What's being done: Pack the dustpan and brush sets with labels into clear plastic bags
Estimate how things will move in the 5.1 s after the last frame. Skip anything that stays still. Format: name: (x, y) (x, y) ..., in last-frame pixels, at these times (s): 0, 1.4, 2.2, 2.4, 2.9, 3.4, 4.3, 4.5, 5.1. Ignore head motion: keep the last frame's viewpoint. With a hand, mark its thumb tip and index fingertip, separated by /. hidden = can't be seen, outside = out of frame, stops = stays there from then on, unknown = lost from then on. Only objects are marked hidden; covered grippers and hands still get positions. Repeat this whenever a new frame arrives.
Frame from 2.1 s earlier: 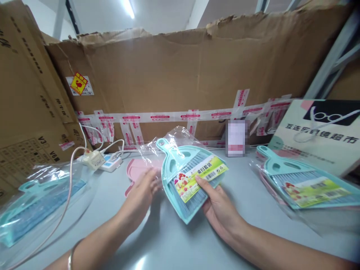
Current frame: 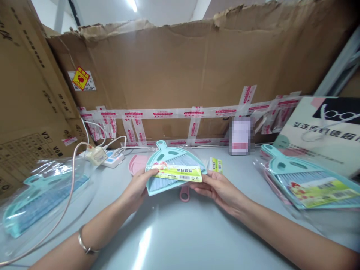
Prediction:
teal dustpan and brush set with label: (173, 170) (179, 160) (181, 155) (179, 153) (180, 156) (181, 163) (329, 178) (327, 179) (320, 180)
clear plastic bag: (172, 161) (178, 163) (181, 164) (179, 158) (180, 158) (181, 164) (328, 184) (326, 184) (320, 185)
pink dustpan: (138, 164) (138, 164) (138, 164) (138, 164) (138, 164) (138, 164) (138, 164) (154, 168) (148, 162)
left hand: (161, 169)/(163, 168) (168, 176)/(167, 169) (166, 184)/(168, 166) (161, 172)/(160, 166) (166, 174)/(150, 153) (167, 173)/(162, 162) (161, 165)/(161, 160) (150, 156)/(150, 155) (147, 171)/(150, 174)
right hand: (195, 173)/(189, 174) (197, 168)/(198, 175) (201, 164)/(200, 157) (214, 180)/(210, 142) (201, 168)/(216, 147) (201, 167)/(200, 155) outside/(351, 165) unknown

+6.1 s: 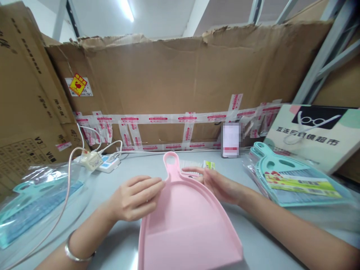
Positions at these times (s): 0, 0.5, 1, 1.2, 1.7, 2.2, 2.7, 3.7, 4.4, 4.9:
pink dustpan: (186, 221) (175, 216) (170, 214) (170, 219) (169, 228) (174, 218) (177, 212) (173, 214) (170, 210) (171, 204)
pink brush with white bristles: (191, 167) (191, 167) (191, 167) (185, 171) (205, 138) (177, 188) (175, 199) (171, 201) (169, 197) (169, 202)
green and yellow paper label: (210, 166) (210, 166) (210, 166) (210, 166) (210, 166) (210, 166) (210, 166) (210, 166) (208, 175) (207, 170)
left hand: (156, 196)/(153, 202) (154, 180)/(164, 180) (161, 186)/(168, 180) (162, 189)/(170, 183) (162, 189)/(170, 186) (160, 174)/(169, 176) (171, 187)/(176, 183) (169, 181)/(162, 192) (166, 178)/(165, 189) (165, 179)/(165, 183)
right hand: (200, 172)/(183, 172) (185, 186)/(178, 182) (192, 182)/(183, 175) (191, 185)/(184, 184) (220, 139)/(218, 136) (186, 173)/(183, 172) (182, 180)/(180, 178) (174, 185)/(180, 188) (205, 166)/(211, 163) (206, 158)/(211, 150)

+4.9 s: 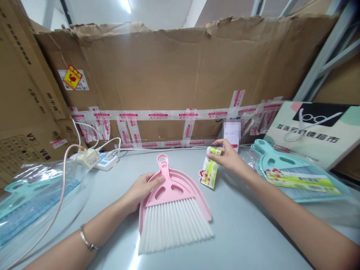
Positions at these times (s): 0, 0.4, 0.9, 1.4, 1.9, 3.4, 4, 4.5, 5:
pink dustpan: (173, 202) (173, 205) (181, 223) (181, 227) (174, 216) (172, 181) (171, 178) (175, 182) (190, 164)
pink brush with white bristles: (171, 200) (171, 199) (180, 208) (180, 211) (172, 205) (172, 174) (169, 172) (174, 177) (188, 160)
green and yellow paper label: (210, 167) (206, 174) (206, 174) (206, 174) (204, 179) (178, 189) (176, 180) (184, 179) (200, 163)
clear plastic bag: (38, 179) (38, 179) (38, 179) (38, 179) (38, 179) (38, 179) (38, 179) (41, 176) (15, 97)
left hand: (166, 176)/(166, 181) (167, 173)/(165, 184) (175, 180)/(163, 198) (176, 184)/(165, 202) (169, 179)/(158, 193) (172, 177)/(168, 167) (172, 177)/(161, 160) (67, 178)/(58, 173) (79, 164)/(84, 159)
right hand: (207, 155)/(212, 147) (197, 157)/(197, 154) (174, 177)/(176, 182) (173, 179)/(178, 184) (195, 158)/(197, 160) (180, 175)/(187, 174) (184, 174)/(179, 170) (185, 175)/(182, 172) (199, 161)/(196, 157)

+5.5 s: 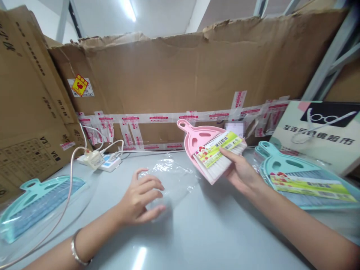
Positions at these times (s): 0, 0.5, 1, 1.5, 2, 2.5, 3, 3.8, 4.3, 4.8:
pink dustpan: (209, 151) (197, 177) (193, 191) (181, 184) (185, 170) (178, 178) (176, 180) (174, 172) (177, 163) (177, 163)
pink brush with white bristles: (208, 146) (194, 171) (188, 184) (180, 178) (183, 166) (177, 173) (175, 175) (173, 168) (176, 159) (177, 159)
green and yellow paper label: (219, 149) (204, 170) (197, 185) (187, 184) (193, 175) (180, 182) (177, 180) (175, 171) (178, 163) (179, 165)
clear plastic bag: (172, 180) (163, 175) (149, 166) (156, 162) (168, 150) (173, 158) (174, 167) (173, 172) (175, 167) (176, 168)
left hand: (165, 204)/(167, 198) (149, 176)/(150, 181) (140, 168)/(140, 172) (162, 185)/(166, 183) (153, 165)/(147, 157) (170, 185)/(166, 169) (166, 176)/(163, 173) (166, 183)/(165, 168) (165, 176)/(159, 165) (173, 197)/(171, 174)
right hand: (219, 148)/(217, 142) (202, 165)/(199, 160) (194, 178)/(189, 174) (188, 179)/(184, 176) (194, 171)/(193, 167) (196, 168)/(202, 163) (188, 175)/(184, 175) (191, 174)/(186, 170) (191, 173)/(191, 179) (190, 174)/(189, 173)

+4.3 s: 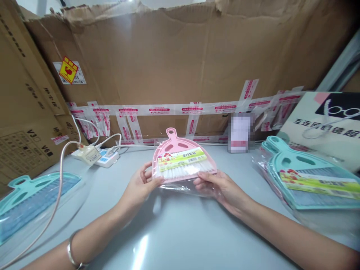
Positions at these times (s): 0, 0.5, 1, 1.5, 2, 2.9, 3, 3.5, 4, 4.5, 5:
pink dustpan: (180, 160) (180, 160) (185, 159) (177, 175) (177, 175) (179, 176) (179, 175) (180, 174) (180, 177) (183, 163) (176, 173)
pink brush with white bristles: (179, 156) (180, 156) (184, 155) (175, 171) (175, 171) (178, 171) (179, 171) (179, 170) (179, 172) (183, 159) (176, 169)
green and yellow paper label: (181, 160) (182, 162) (184, 168) (178, 181) (177, 180) (179, 178) (180, 178) (180, 178) (181, 181) (193, 174) (197, 185)
clear plastic bag: (181, 167) (180, 167) (184, 166) (178, 183) (181, 184) (180, 181) (180, 181) (181, 180) (181, 189) (187, 171) (177, 177)
left hand: (167, 175)/(160, 162) (177, 199)/(175, 174) (159, 189)/(160, 193) (172, 216)/(166, 221) (166, 205)/(162, 211) (161, 188)/(152, 195) (161, 186)/(149, 196) (160, 187)/(148, 193) (164, 176)/(161, 173) (175, 181)/(165, 170) (158, 162)/(156, 167)
right hand: (197, 172)/(196, 178) (196, 173)/(194, 172) (199, 173)/(199, 173) (194, 180)/(192, 179) (200, 183)/(212, 193) (199, 183)/(208, 192) (199, 181)/(207, 187) (200, 183)/(206, 178) unknown

